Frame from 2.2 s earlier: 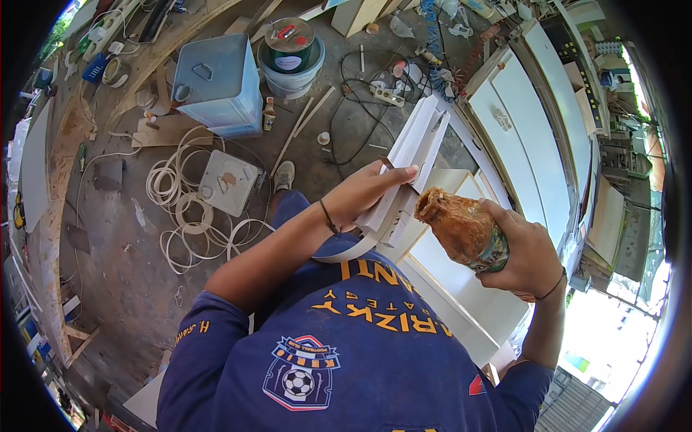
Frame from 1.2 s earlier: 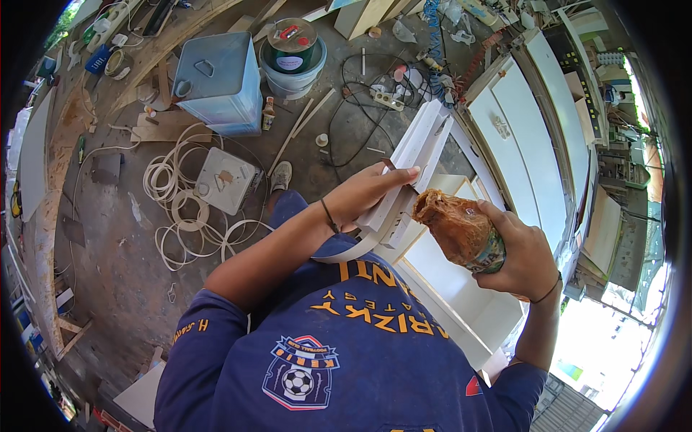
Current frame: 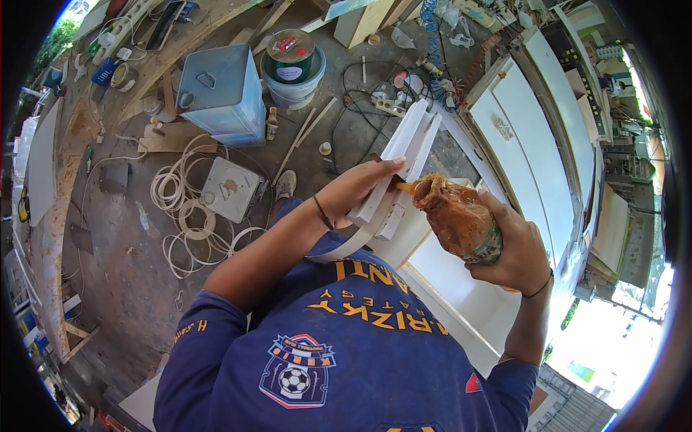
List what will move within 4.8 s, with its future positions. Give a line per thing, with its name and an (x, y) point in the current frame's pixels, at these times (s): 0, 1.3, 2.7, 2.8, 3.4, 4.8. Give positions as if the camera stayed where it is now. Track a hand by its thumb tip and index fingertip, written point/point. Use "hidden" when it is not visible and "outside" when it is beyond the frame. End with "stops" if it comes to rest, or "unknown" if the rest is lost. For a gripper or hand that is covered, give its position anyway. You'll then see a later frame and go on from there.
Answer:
plastic bottle of amber glue: (462, 221) (458, 227) (496, 222) (495, 220) (482, 190) (239, 37)
white channel-shaped glue applicator: (400, 167) (398, 163) (386, 164) (385, 164) (368, 143) (233, 178)
long beige edge banding strip: (358, 239) (359, 230) (352, 218) (351, 218) (331, 201) (210, 235)
left hand: (400, 164)/(407, 183) (394, 156)/(404, 177) (380, 154)/(395, 174) (380, 154)/(394, 174) (369, 128)/(379, 153) (219, 183)/(231, 194)
right hand: (474, 262)/(482, 194) (468, 264)/(479, 198) (463, 256)/(519, 181) (463, 255)/(518, 179) (437, 243)/(495, 148) (228, 58)/(261, 22)

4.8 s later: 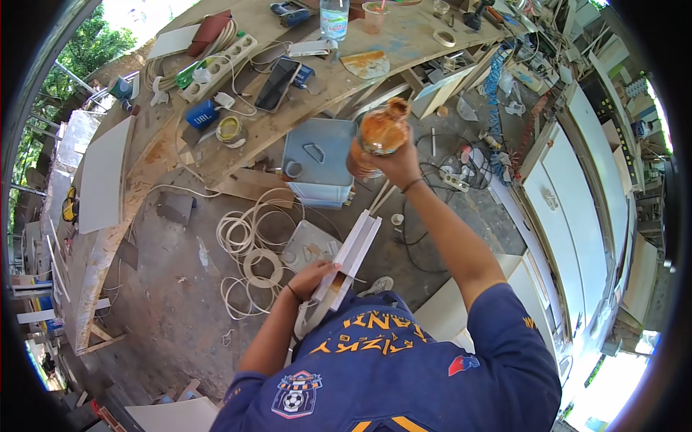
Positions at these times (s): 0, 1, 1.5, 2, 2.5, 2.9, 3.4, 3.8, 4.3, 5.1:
plastic bottle of amber glue: (378, 137) (328, 138) stops
white channel-shaped glue applicator: (348, 260) (424, 234) (501, 288) (536, 306) (537, 312) (537, 315) (536, 314) (524, 313) (508, 318) (478, 330)
long beige edge banding strip: (322, 308) (364, 282) (444, 314) (505, 327) (507, 327) (497, 328) (496, 334) (484, 336) (501, 323) (510, 331)
left hand: (338, 264)/(342, 272) (407, 246)/(410, 243) (484, 299)/(479, 285) (498, 326)/(494, 322) (500, 330)/(487, 335) (493, 332)/(483, 335) (514, 326)/(509, 310) (511, 330)/(502, 317) (499, 333)/(487, 317) (477, 337)/(455, 323)
right hand: (365, 154)/(393, 121) (472, 222)/(467, 215) (486, 306)/(497, 285) (530, 324)/(528, 308) (532, 320)/(527, 315) (531, 323)/(526, 317) (521, 328)/(521, 319) (521, 336)/(518, 325) (515, 326)/(514, 324) (571, 341)/(570, 337)

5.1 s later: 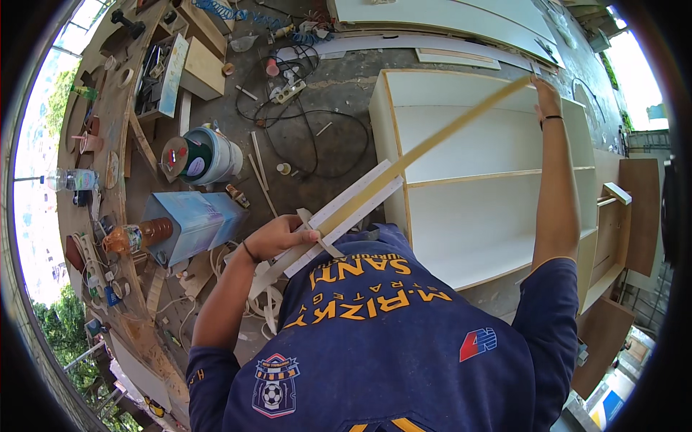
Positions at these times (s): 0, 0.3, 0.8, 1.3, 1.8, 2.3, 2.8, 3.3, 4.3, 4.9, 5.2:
white channel-shaped glue applicator: (338, 218) (359, 197) (368, 211) (327, 222) (368, 200) (354, 217) (351, 204) (360, 191) (365, 193) (374, 209) (372, 227)
long beige edge banding strip: (400, 166) (405, 145) (434, 170) (406, 175) (410, 163) (410, 173) (393, 158) (385, 155) (389, 152) (415, 167) (429, 177)
left hand: (321, 237)/(313, 234) (336, 213)/(327, 223) (331, 222)/(332, 229) (278, 244)/(287, 231) (342, 216)/(334, 221) (337, 237)/(328, 229) (332, 225)/(325, 224) (337, 185)/(348, 204) (352, 220)/(345, 212) (355, 235)/(354, 227) (349, 259)/(344, 240)
right hand: (528, 79)/(524, 77) (464, 130)/(452, 126) (469, 144)/(447, 126) (507, 129)/(498, 121) (449, 158)/(419, 144) (469, 139)/(457, 131) (424, 152)/(397, 144) (371, 231)/(371, 217) (372, 238)/(373, 229) (456, 131)/(432, 122) (491, 126)/(477, 117)

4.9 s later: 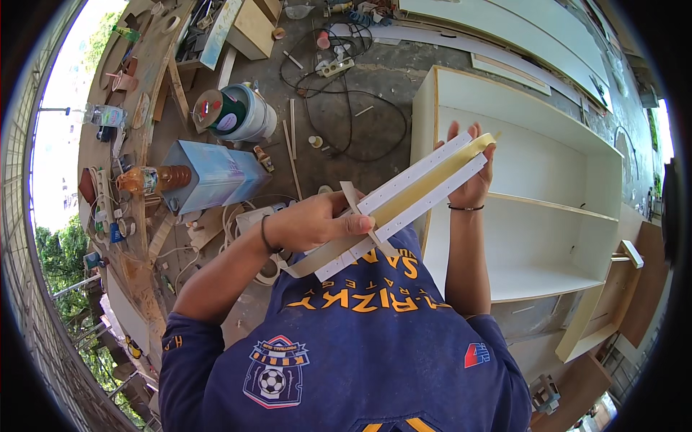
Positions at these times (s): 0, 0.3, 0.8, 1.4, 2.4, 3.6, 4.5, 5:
white channel-shaped glue applicator: (397, 202) (391, 220) (395, 206) (389, 224) (369, 186) (382, 183) (395, 160) (338, 164)
long beige edge banding strip: (449, 168) (460, 183) (455, 167) (461, 190) (426, 148) (436, 136) (408, 140) (357, 133)
left hand: (372, 224)/(373, 215) (360, 248)/(359, 227) (366, 234)/(365, 215) (356, 258)/(349, 227) (357, 195)/(355, 193) (365, 192)/(360, 185) (316, 236)/(324, 231) (309, 181)/(322, 185)
right hand: (496, 143)/(474, 127) (531, 147)/(519, 134) (513, 149)/(485, 121) (549, 150)/(540, 131) (488, 140)/(465, 120) (475, 143)/(443, 114) (449, 117)/(433, 113) (388, 110)/(387, 110)

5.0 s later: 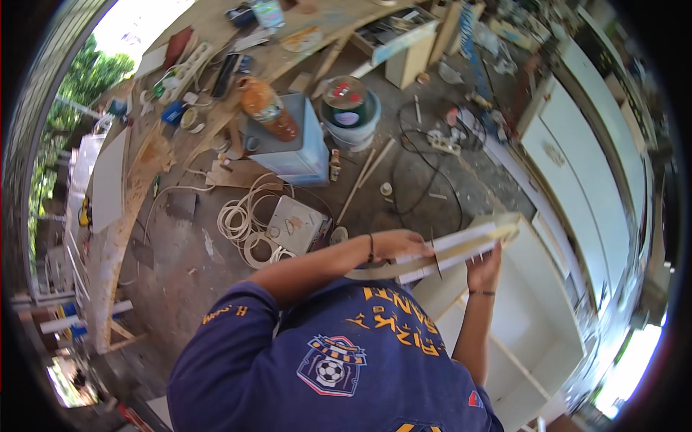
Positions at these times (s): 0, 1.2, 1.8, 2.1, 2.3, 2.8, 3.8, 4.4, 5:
plastic bottle of amber glue: (267, 109) (260, 82) (471, 218) (411, 266) (408, 272) (414, 276) (419, 280) stops
white channel-shaped glue applicator: (446, 251) (371, 239) (384, 216) (390, 221) (392, 226) (398, 233) (403, 238) stops
long beige edge banding strip: (476, 242) (445, 230) (417, 211) (423, 214) (421, 219) (427, 225) (432, 230) stops
left hand: (431, 252)/(424, 256) (360, 222)/(366, 238) (375, 192)/(377, 226) (383, 194)/(386, 226) (386, 200)/(390, 230) (393, 208)/(393, 236) (398, 213)/(399, 238) (399, 211)/(402, 237) (400, 210)/(405, 237)
right hand: (502, 242)/(493, 236) (255, 112)/(278, 77) (440, 249)/(474, 187) (403, 294)/(422, 238) (402, 298)/(422, 252) (410, 303)/(430, 259) (416, 308)/(435, 261) (417, 315)/(438, 266) (415, 315)/(437, 265)

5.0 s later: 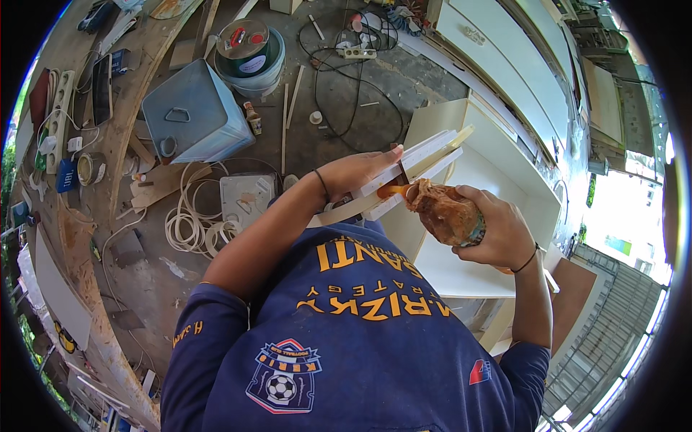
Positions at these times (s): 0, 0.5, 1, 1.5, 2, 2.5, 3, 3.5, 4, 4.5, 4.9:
plastic bottle of amber glue: (450, 215) (466, 220) (489, 227) (503, 242) (510, 252) (522, 186) (184, 83) (169, 98) (167, 105) stops
white channel-shaped glue applicator: (408, 173) (406, 169) (407, 170) (409, 169) (397, 174) (387, 178) (369, 206) (367, 196) (366, 180) (444, 173) (485, 184)
long beige edge banding strip: (438, 154) (439, 150) (439, 153) (440, 152) (390, 180) (346, 206) (351, 220) (343, 209) (327, 206) (476, 161) (509, 173)
right hand: (463, 250)/(463, 194) (462, 249)/(475, 186) (468, 265)/(496, 198) (477, 280)/(512, 201) (524, 259)/(506, 207) (485, 258)/(521, 130) (178, 109)/(192, 56) (176, 125)/(177, 57) (261, 75)/(264, 31) (504, 158)/(487, 136) (528, 167)/(525, 151)

